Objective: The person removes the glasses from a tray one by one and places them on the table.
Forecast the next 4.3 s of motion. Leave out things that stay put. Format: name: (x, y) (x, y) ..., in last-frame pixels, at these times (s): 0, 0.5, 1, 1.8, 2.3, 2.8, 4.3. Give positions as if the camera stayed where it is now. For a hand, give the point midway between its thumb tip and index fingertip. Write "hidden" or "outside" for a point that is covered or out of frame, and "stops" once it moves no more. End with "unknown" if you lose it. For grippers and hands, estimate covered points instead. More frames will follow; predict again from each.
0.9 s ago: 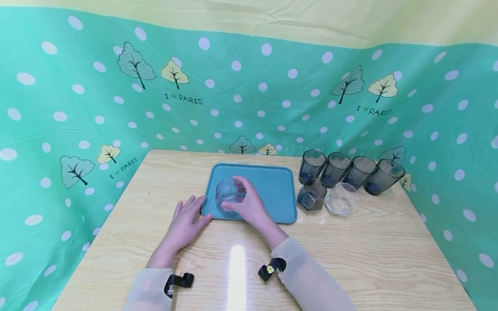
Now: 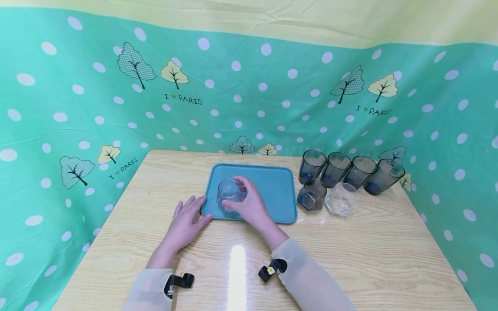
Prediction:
short clear faceted glass: (230, 194) (240, 189) (257, 187) (293, 181) (316, 178) (336, 177) (377, 180)
right hand: (224, 190) (234, 186) (252, 183) (292, 177) (316, 172) (337, 172) (380, 174)

